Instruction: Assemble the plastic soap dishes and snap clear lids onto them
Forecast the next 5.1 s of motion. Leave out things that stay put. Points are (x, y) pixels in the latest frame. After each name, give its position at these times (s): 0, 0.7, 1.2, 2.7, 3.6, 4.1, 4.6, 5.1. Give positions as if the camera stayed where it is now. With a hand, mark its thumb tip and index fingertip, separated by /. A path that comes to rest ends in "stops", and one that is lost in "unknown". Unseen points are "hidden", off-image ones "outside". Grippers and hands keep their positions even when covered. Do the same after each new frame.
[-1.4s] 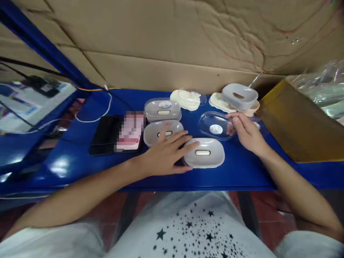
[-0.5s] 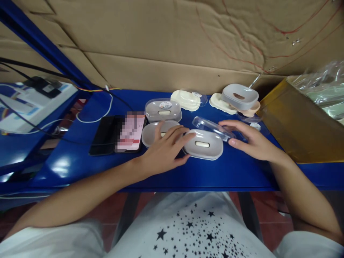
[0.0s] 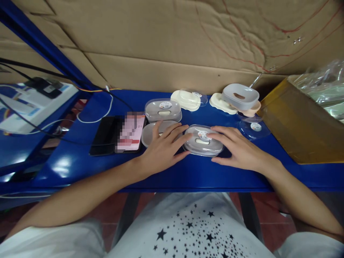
grey soap dish: (203, 142) (203, 141) (203, 140) (204, 145) (213, 158) stops
grey soap dish: (160, 132) (160, 132) (160, 132) (160, 132) (165, 133) (173, 137) (174, 135) (174, 134)
clear lid with sticker: (203, 138) (203, 138) (202, 137) (203, 143) (210, 156) stops
clear lid with sticker: (200, 100) (200, 100) (200, 100) hidden (204, 118) (217, 116) (177, 132) (177, 130)
left hand: (187, 148)/(192, 137) (188, 148)/(191, 141) (187, 147)/(191, 138) (192, 155)/(191, 145) (167, 142)/(173, 123) (166, 149)/(176, 126) (173, 150)/(176, 117) (168, 143)/(172, 118)
right hand: (213, 157)/(206, 136) (211, 156)/(202, 135) (209, 154)/(200, 133) (188, 115)/(188, 95) (199, 131)/(194, 107) (214, 131)/(214, 105) (180, 149)/(170, 125) (190, 140)/(178, 118)

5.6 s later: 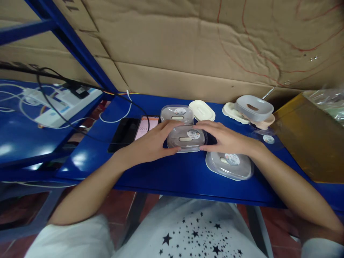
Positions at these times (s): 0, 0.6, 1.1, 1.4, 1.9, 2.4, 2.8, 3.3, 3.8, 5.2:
grey soap dish: (230, 165) (230, 165) (230, 165) (230, 165) (230, 165) (230, 165) (235, 169) (220, 158) (210, 135) (210, 126)
grey soap dish: (186, 140) (186, 140) (187, 141) (187, 141) (187, 140) (182, 131) (176, 122) stops
clear lid with sticker: (231, 162) (231, 162) (231, 162) (231, 162) (231, 162) (231, 162) (236, 166) (221, 156) (210, 132) (211, 123)
clear lid with sticker: (187, 136) (186, 136) (188, 137) (188, 136) (188, 136) (183, 128) (176, 118) stops
cream soap dish base: (202, 110) (202, 110) (202, 110) (202, 110) (202, 110) (201, 110) (208, 118) (226, 131) (245, 163) (215, 159)
left hand: (180, 148)/(185, 124) (176, 149)/(182, 128) (177, 148)/(182, 130) (176, 148)/(182, 131) (175, 148)/(182, 134) (171, 139)/(174, 127) (212, 189)/(226, 175) (204, 165)/(213, 164) (199, 143)/(206, 136) (201, 170)/(210, 143)
right hand: (200, 149)/(189, 129) (197, 148)/(187, 130) (197, 146)/(189, 131) (197, 147)/(192, 131) (200, 149)/(191, 134) (206, 125)/(199, 118) (215, 132)/(213, 130) (225, 143)/(230, 138) (252, 179)/(249, 162) unknown

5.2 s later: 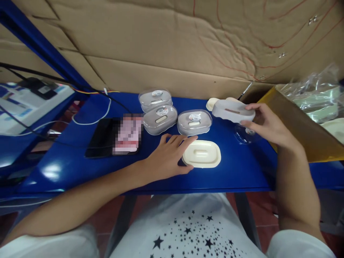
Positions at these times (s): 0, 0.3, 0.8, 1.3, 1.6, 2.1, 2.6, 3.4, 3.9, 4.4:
grey slotted soap tray: hidden (213, 137) (201, 151) (200, 150) (200, 150) (200, 150) (200, 154) (199, 160) (198, 159) (200, 151)
peach slotted soap tray: (234, 101) (234, 101) (234, 101) (234, 101) (238, 109) (234, 108) (202, 149) (202, 145) (202, 143) (216, 132)
left hand: (189, 166)/(196, 139) (192, 165)/(196, 128) (193, 170)/(201, 135) (194, 168)/(199, 137) (192, 161)/(198, 136) (192, 161)/(197, 137) (196, 164)/(202, 137) (194, 161)/(199, 136) (195, 161)/(199, 131) (191, 164)/(197, 138)

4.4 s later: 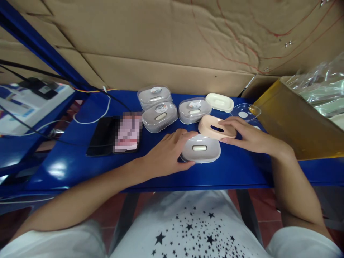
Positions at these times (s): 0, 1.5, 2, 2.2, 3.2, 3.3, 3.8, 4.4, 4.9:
grey slotted soap tray: (200, 148) (200, 151) (201, 151) (201, 151) (197, 145) (196, 145) (194, 143) (192, 140) (191, 139)
peach slotted soap tray: (217, 128) (225, 127) stops
clear lid with sticker: (246, 113) (203, 142) (201, 148) (201, 148) (197, 141) (197, 141) (194, 140) (193, 136) (192, 135)
left hand: (192, 161)/(197, 135) (191, 160)/(202, 135) (193, 163)/(200, 144) (195, 163)/(202, 143) (188, 156)/(197, 138) (188, 156)/(197, 137) (190, 155)/(196, 135) (190, 152)/(197, 131) (192, 152)/(195, 130)
right hand: (224, 142)/(218, 123) (222, 151)/(216, 122) (211, 164)/(199, 137) (212, 165)/(200, 135) (214, 149)/(207, 125) (211, 158)/(203, 128) (201, 158)/(198, 127) (198, 154)/(197, 127) (200, 152)/(196, 126)

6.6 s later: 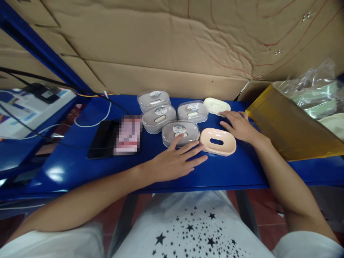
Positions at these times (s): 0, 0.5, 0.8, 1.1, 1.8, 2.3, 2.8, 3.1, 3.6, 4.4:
grey slotted soap tray: (181, 135) (181, 135) (181, 135) (181, 135) (181, 135) (180, 138) (173, 136) stops
peach slotted soap tray: (218, 141) (218, 143) (217, 152) (211, 168) (221, 141) (214, 144) (209, 140) (209, 136) (210, 138) (210, 156)
cream soap dish base: (217, 107) (222, 119) (220, 130) (215, 141) (210, 154) (203, 152) hidden hidden hidden hidden
clear lid with sticker: (180, 131) (180, 131) (180, 131) (180, 131) (180, 131) (178, 134) (172, 133) stops
clear lid with sticker: (252, 134) (252, 134) (252, 134) (252, 134) (252, 134) (252, 134) (252, 134) (252, 134) (252, 134) (237, 133)
left hand: (192, 167)/(206, 160) (193, 166)/(206, 159) (193, 166)/(206, 158) (196, 172)/(198, 171) (193, 153)/(198, 146) (182, 139)/(188, 131) (154, 120)/(157, 104) (134, 135)/(134, 123) (168, 149)/(171, 135) (196, 165)/(205, 163)
right hand: (221, 123)/(218, 114) (222, 127)/(221, 116) (225, 142)/(219, 130) (221, 146)/(215, 140) (224, 160)/(214, 136) (218, 158)/(210, 137) (213, 152)/(204, 137) (213, 148)/(204, 136) (217, 152)/(206, 139) (237, 141)/(233, 123)

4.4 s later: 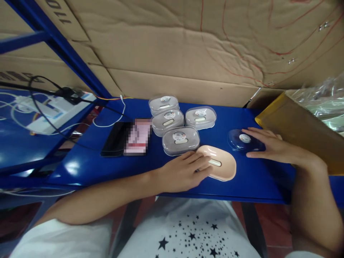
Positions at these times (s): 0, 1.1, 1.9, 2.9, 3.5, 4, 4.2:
grey slotted soap tray: (181, 141) (181, 141) (181, 141) (181, 141) (191, 144) (204, 149) (202, 145)
peach slotted soap tray: (216, 163) (216, 160) (216, 156) (214, 154) (235, 131) (231, 114) (232, 115)
clear lid with sticker: (180, 138) (180, 138) (180, 138) (180, 138) (190, 140) (204, 145) (202, 140)
clear lid with sticker: (246, 140) (215, 157) (218, 152) (214, 151) (236, 128) (233, 111) (233, 111)
left hand: (201, 171)/(211, 169) (205, 169)/(209, 157) (200, 161)/(209, 151) (198, 158)/(206, 149) (193, 153)/(201, 144) (197, 157)/(202, 147) (199, 156)/(204, 143)
right hand: (245, 149)/(242, 130) (217, 177)/(212, 146) (220, 173)/(214, 142) (214, 171)/(208, 141) (241, 139)/(236, 123) (236, 128)/(233, 118) (214, 167)/(208, 147)

